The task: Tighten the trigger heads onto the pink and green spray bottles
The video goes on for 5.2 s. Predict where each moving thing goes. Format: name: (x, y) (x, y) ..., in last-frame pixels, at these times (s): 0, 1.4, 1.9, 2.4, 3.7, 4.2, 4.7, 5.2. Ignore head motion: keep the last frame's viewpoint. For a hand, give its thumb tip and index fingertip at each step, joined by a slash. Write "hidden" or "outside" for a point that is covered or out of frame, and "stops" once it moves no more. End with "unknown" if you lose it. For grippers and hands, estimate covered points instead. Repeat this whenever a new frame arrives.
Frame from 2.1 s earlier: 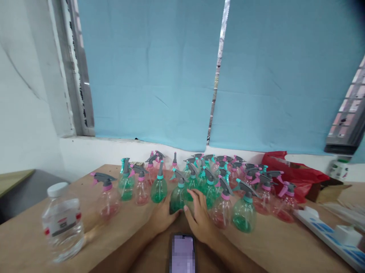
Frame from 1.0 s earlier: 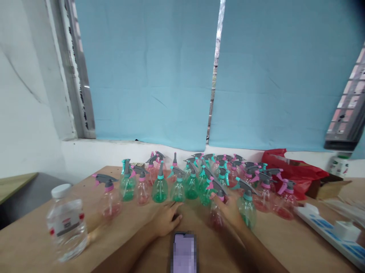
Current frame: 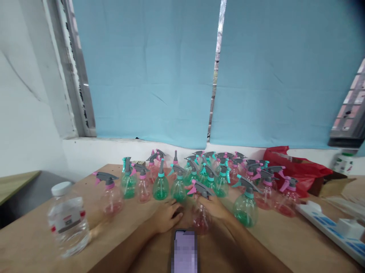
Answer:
pink spray bottle with grey trigger head: (201, 211) (200, 209) (199, 209) (200, 210) (202, 209) (218, 202) (223, 201) (225, 200)
right hand: (194, 194)/(190, 190) (194, 196)/(191, 193) (193, 194)/(191, 192) (195, 195)/(192, 194) (199, 194)/(197, 189) (219, 186)/(220, 178) (223, 187)/(220, 177) (215, 191)/(213, 179)

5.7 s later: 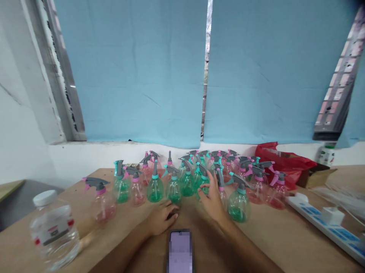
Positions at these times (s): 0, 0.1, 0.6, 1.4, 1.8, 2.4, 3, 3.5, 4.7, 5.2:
green spray bottle with grey trigger head: (204, 187) (204, 187) (203, 188) (197, 195) (190, 201) (192, 209) stops
right hand: (201, 188)/(208, 170) (200, 188)/(207, 170) (197, 192)/(199, 177) (196, 195)/(193, 188) (191, 196)/(195, 196) (190, 194)/(189, 183) (188, 193)/(185, 192) (189, 194)/(187, 192) (187, 192)/(184, 187) (188, 191)/(186, 191)

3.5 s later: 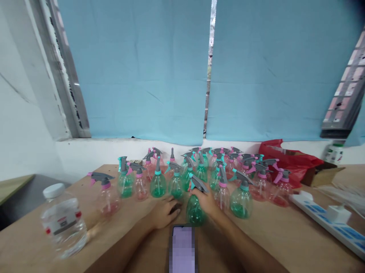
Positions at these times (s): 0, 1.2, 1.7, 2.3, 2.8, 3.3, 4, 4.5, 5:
green spray bottle with grey trigger head: (196, 205) (197, 206) (197, 205) (198, 205) (194, 202) (200, 191) (200, 186) (205, 183) (207, 182)
right hand: (192, 190)/(189, 188) (190, 188)/(186, 183) (190, 187)/(189, 187) (190, 187)/(189, 185) (192, 197)/(192, 184) (193, 190)/(204, 178) (191, 192)/(193, 186) (194, 194)/(198, 180) (190, 201)/(183, 194)

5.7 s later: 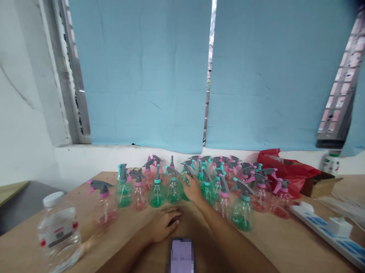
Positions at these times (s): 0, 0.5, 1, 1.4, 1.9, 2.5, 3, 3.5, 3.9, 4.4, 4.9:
green spray bottle with grey trigger head: (188, 187) (191, 205) (190, 209) (191, 210) (190, 211) (190, 211) (190, 212) (191, 212) (191, 212) (190, 211) (190, 206)
right hand: (185, 181)/(184, 174) (188, 194)/(190, 196) (189, 198)/(197, 195) (186, 194)/(182, 188) (186, 197)/(180, 196) (186, 197)/(181, 197) (186, 199)/(178, 196) (187, 198)/(182, 197) (186, 199)/(182, 197) (186, 198)/(182, 197) (186, 188)/(188, 182)

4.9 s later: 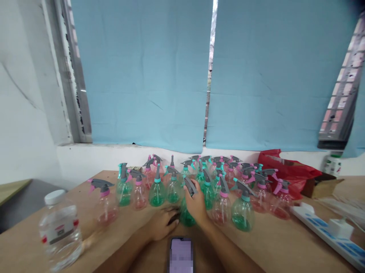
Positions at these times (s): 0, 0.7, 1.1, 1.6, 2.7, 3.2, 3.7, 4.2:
green spray bottle with grey trigger head: (189, 206) (189, 196) (187, 192) (190, 181) stops
green spray bottle with grey trigger head: (243, 210) (243, 210) (243, 210) (243, 210) (257, 215) (193, 208) (186, 205) (186, 207)
left hand: (179, 222)/(183, 215) (179, 220)/(181, 209) (178, 223)/(180, 208) (179, 222)/(183, 210) (179, 223)/(184, 211) (178, 223)/(182, 213) (176, 223)/(179, 217) (174, 223)/(179, 218)
right hand: (185, 187)/(188, 181) (187, 195)/(192, 183) (186, 197)/(191, 182) (217, 177)/(217, 169) (253, 193)/(247, 192) (185, 195)/(179, 189) (184, 192)/(176, 186) (180, 193)/(175, 192)

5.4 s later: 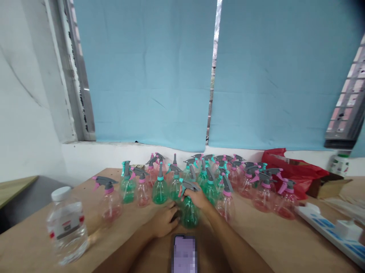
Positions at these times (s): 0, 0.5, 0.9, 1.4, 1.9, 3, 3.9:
green spray bottle with grey trigger head: (189, 206) (190, 206) (190, 206) (190, 206) (189, 206) (250, 202) (242, 204)

